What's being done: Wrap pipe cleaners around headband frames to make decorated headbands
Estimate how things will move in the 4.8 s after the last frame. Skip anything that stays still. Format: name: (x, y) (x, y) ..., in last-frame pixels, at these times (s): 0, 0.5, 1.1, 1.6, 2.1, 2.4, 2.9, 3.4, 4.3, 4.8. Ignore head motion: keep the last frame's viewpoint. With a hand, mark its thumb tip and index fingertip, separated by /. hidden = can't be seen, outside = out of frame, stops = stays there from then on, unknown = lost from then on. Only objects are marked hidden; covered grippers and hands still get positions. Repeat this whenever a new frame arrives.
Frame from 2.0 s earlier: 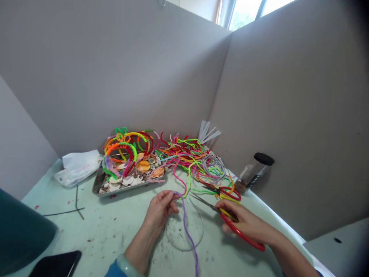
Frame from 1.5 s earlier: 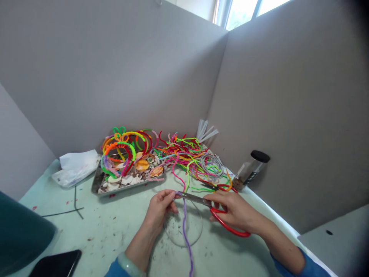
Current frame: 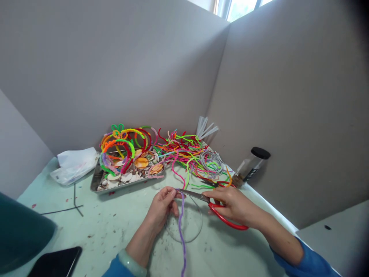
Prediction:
red-handled scissors: (213, 206) (210, 208) (214, 208) (215, 209) (216, 213) (214, 212) (212, 216) (209, 216) (205, 217) (205, 214)
purple pipe cleaner: (180, 228) (179, 229) (165, 230) (165, 230) (164, 230) (167, 229) (166, 229) (164, 228) stops
left hand: (176, 189)/(177, 195) (185, 198)/(185, 200) (183, 195)/(182, 196) (183, 194)/(182, 196) (182, 194)/(182, 198) (181, 193)/(183, 201) (180, 191)/(179, 197) (178, 190)/(179, 196) stops
right hand: (210, 207)/(202, 199) (213, 209)/(200, 196) (212, 216)/(205, 199) (211, 219)/(204, 201) (210, 222)/(203, 211) (208, 219)/(203, 204) (205, 225)/(197, 206) (203, 224)/(198, 204) (199, 224)/(195, 209) (201, 220)/(198, 201)

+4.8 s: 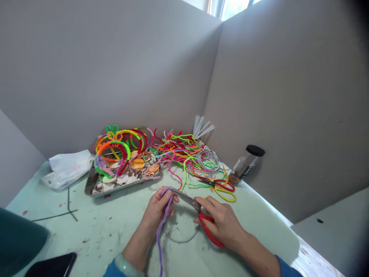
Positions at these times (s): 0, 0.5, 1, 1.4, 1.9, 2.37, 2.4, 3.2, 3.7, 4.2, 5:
red-handled scissors: (202, 213) (201, 216) (202, 214) (202, 214) (201, 214) (200, 214) (200, 214) (201, 214) (201, 214) (202, 209) (222, 204)
purple pipe cleaner: (160, 229) (159, 229) (157, 229) (156, 229) (155, 229) (156, 229) (155, 229) (153, 230) (154, 230) (152, 229) (156, 227)
left hand: (172, 190)/(173, 195) (172, 191)/(172, 195) (171, 191)/(172, 195) (172, 190)/(172, 195) (172, 190)/(172, 196) (172, 190)/(173, 194) (172, 190)/(173, 194) (171, 191)/(172, 194) (172, 191)/(172, 195) (170, 191)/(172, 195) (166, 187)/(169, 189)
right hand: (197, 220)/(195, 200) (195, 225)/(192, 212) (196, 225)/(192, 207) (196, 226)/(192, 207) (196, 220)/(194, 202) (196, 221)/(193, 205) (196, 221)/(193, 205) (196, 222)/(193, 204) (195, 223)/(192, 205) (196, 213)/(195, 201) (223, 204)/(215, 194)

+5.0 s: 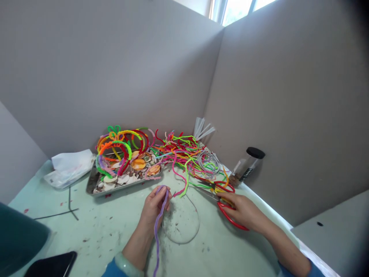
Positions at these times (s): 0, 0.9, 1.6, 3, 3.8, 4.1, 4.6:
purple pipe cleaner: (156, 227) (185, 224) (196, 208) (161, 228) (160, 221) (161, 224) (161, 238)
left hand: (167, 187)/(169, 189) (171, 188)/(171, 185) (160, 184)/(161, 185) (179, 195)/(179, 192) (170, 188)/(170, 193) (173, 191)/(174, 192) (178, 196)/(181, 199)
right hand: (223, 206)/(215, 195) (172, 196)/(175, 204) (178, 199)/(185, 208) (185, 186)/(186, 190) (187, 185)/(188, 184) (182, 189)/(181, 194) (182, 186)/(185, 193)

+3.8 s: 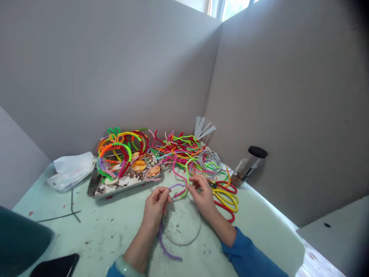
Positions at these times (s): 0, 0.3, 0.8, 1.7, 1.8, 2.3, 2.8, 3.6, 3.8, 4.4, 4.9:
purple pipe cleaner: (161, 223) (162, 227) (162, 240) (156, 237) (156, 237) (161, 235) (164, 238) (161, 238) (160, 237) (159, 240) (164, 234)
left hand: (170, 189)/(171, 194) (174, 192)/(175, 194) (178, 198)/(182, 200) (181, 200)/(183, 206) (181, 200)/(182, 204) (178, 194)/(177, 198) (179, 197)/(175, 205) (182, 197)/(183, 206) (183, 200)/(184, 207) (184, 201)/(185, 206) (180, 196)/(181, 204)
right hand: (188, 186)/(189, 185) (182, 191)/(182, 196) (182, 188)/(185, 194) (183, 189)/(184, 195) (183, 189)/(184, 195) (182, 190)/(182, 192) (185, 188)/(186, 187) (179, 193)/(182, 193) (181, 192)/(182, 195) (184, 187)/(186, 193) (180, 191)/(183, 196)

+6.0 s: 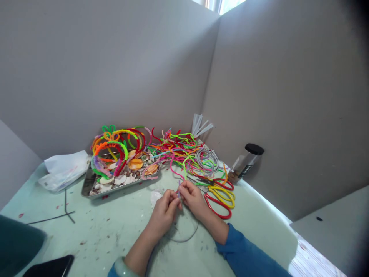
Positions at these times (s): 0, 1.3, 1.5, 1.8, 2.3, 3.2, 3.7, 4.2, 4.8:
red-handled scissors: (215, 204) (215, 204) (215, 204) (215, 204) (215, 204) (211, 201) (214, 204) (219, 213) (203, 210)
purple pipe cleaner: (178, 193) (164, 233) (164, 233) (164, 233) (164, 233) (160, 231) stops
left hand: (180, 197)/(179, 204) (179, 196)/(179, 193) (180, 196)/(180, 193) (179, 193)/(176, 200) (180, 195)/(178, 203) (173, 191)/(173, 195) (171, 190)/(172, 193) (170, 190)/(171, 193) (172, 192)/(174, 194)
right hand: (178, 187)/(181, 192) (185, 183)/(187, 186) (186, 182)/(188, 185) (185, 183)/(185, 186) (187, 181)/(188, 186) (212, 199)/(211, 195) (223, 206)/(215, 196) (221, 232)/(209, 205) (205, 211)/(197, 198)

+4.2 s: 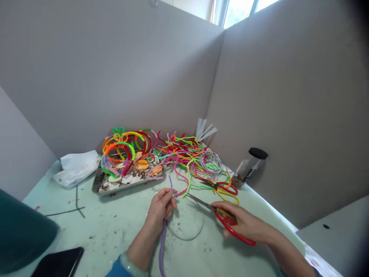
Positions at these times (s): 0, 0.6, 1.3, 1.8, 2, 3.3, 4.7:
red-handled scissors: (222, 215) (206, 211) (206, 210) (206, 210) (211, 207) (221, 206) (221, 206)
purple pipe cleaner: (164, 229) (164, 229) (164, 229) (165, 229) (165, 229) (163, 232) (202, 183)
left hand: (175, 190)/(175, 193) (177, 192)/(178, 194) (178, 193)/(178, 198) (178, 193)/(178, 195) (178, 192)/(180, 193) (183, 194)/(183, 202) (182, 195)/(185, 202)
right hand: (224, 233)/(212, 207) (208, 213)/(201, 200) (209, 212)/(202, 199) (208, 212)/(201, 201) (213, 208)/(206, 196) (181, 184)/(179, 185) (226, 164)/(224, 168)

